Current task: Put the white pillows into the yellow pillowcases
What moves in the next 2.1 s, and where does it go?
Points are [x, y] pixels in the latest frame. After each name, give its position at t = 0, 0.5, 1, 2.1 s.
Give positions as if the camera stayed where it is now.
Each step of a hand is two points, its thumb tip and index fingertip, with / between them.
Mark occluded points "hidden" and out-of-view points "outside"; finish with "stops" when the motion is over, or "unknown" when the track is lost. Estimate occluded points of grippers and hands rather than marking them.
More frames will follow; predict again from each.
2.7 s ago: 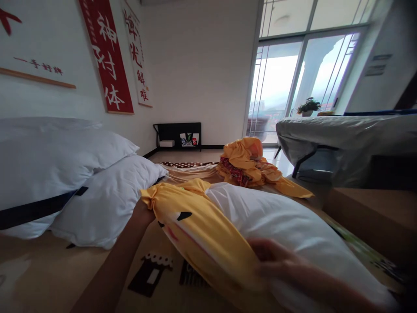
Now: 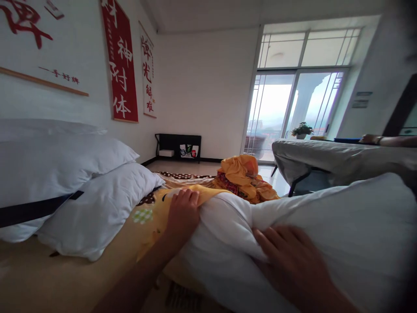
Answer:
yellow cartoon pillowcase: [166, 217] [169, 217] [178, 216] [196, 223]
white pillow with dark stripe: [300, 243] [289, 251] [287, 248] [287, 241]
left hand: [194, 203]/[198, 196] [198, 194]/[200, 192] [224, 212]/[227, 211] [155, 194]/[159, 196]
right hand: [256, 245]/[254, 234] [214, 234]/[205, 216] [230, 223]/[223, 213] [211, 177]/[215, 192]

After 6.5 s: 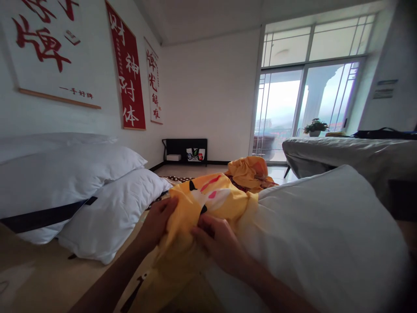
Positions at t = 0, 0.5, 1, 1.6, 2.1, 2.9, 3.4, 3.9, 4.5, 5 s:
yellow cartoon pillowcase: [192, 222] [180, 221] [188, 224] [188, 232] [184, 227] [184, 229] [190, 224] [174, 198] [165, 238] [172, 235]
white pillow with dark stripe: [303, 243] [304, 243] [302, 242] [304, 243] [303, 242] [295, 239] [285, 245] [280, 241] [255, 237] [257, 229]
left hand: [178, 197]/[180, 211] [160, 208]/[163, 202] [171, 215]/[176, 207] [172, 205]/[171, 208] [156, 200]/[154, 203] [144, 200]/[146, 194] [152, 195]/[149, 195] [132, 153]/[129, 156] [218, 272]/[218, 252] [217, 271]/[211, 261]
right hand: [190, 228]/[200, 238] [187, 231]/[190, 230] [193, 231]/[184, 215] [214, 249]/[210, 253] [220, 207]/[222, 210] [175, 191]/[184, 200] [219, 201]/[215, 187] [233, 170]/[246, 183] [260, 286]/[238, 252] [245, 241]/[227, 232]

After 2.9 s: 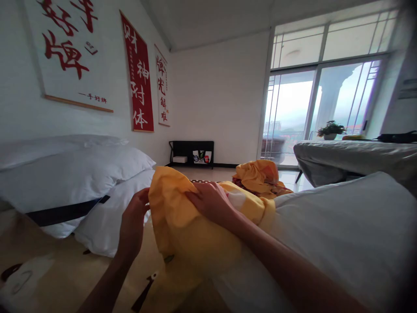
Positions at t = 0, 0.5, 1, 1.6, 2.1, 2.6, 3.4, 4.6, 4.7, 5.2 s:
yellow cartoon pillowcase: [195, 230] [201, 226] [185, 200] [175, 239] [182, 237] [209, 267] [177, 220] [186, 218] [182, 221] [179, 242]
white pillow with dark stripe: [313, 248] [305, 253] [298, 249] [268, 246] [266, 237] [257, 224] [262, 260] [282, 269] [284, 270] [310, 284]
left hand: [158, 200]/[159, 194] [166, 195]/[162, 196] [147, 155]/[144, 158] [228, 277]/[227, 257] [227, 276]/[221, 265] [228, 247]/[223, 246] [209, 266]/[204, 270] [233, 233]/[239, 229] [232, 232]/[236, 230] [263, 300]/[271, 290]
right hand: [187, 193]/[195, 202] [229, 205]/[225, 190] [244, 174]/[257, 188] [273, 296]/[248, 258] [256, 248]/[237, 237] [234, 253]/[227, 249] [238, 227]/[243, 209] unknown

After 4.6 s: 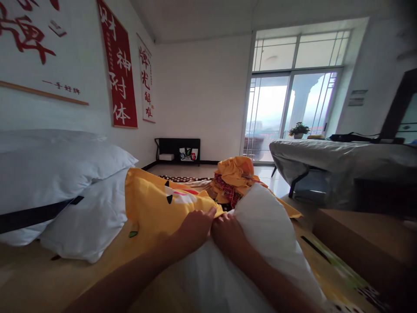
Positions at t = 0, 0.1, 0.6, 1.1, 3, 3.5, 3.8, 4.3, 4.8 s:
yellow cartoon pillowcase: [163, 213] [159, 216] [155, 235] [177, 231] [181, 195] [219, 191] [201, 204] [201, 202] [186, 216]
white pillow with dark stripe: [248, 250] [250, 250] [267, 258] [266, 260] [271, 249] [241, 233] [217, 255] [208, 253] [181, 263]
left hand: [207, 223]/[213, 218] [205, 222]/[210, 220] [227, 276]/[233, 266] [159, 188]/[150, 178] [136, 169]/[136, 171] [152, 196]/[155, 192] [171, 220]/[174, 214] [187, 211]/[189, 207] unknown

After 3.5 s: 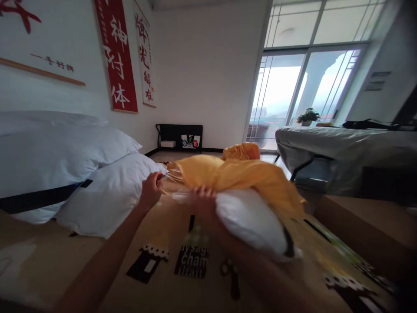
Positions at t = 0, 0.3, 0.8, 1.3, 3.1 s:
yellow cartoon pillowcase: [231, 177] [211, 190] [210, 188] [197, 201] [206, 195]
white pillow with dark stripe: [251, 217] [228, 236] [219, 234] [194, 243] [198, 250]
left hand: [162, 181]/[164, 177] [182, 204]/[183, 198] [196, 196]/[198, 192] unknown

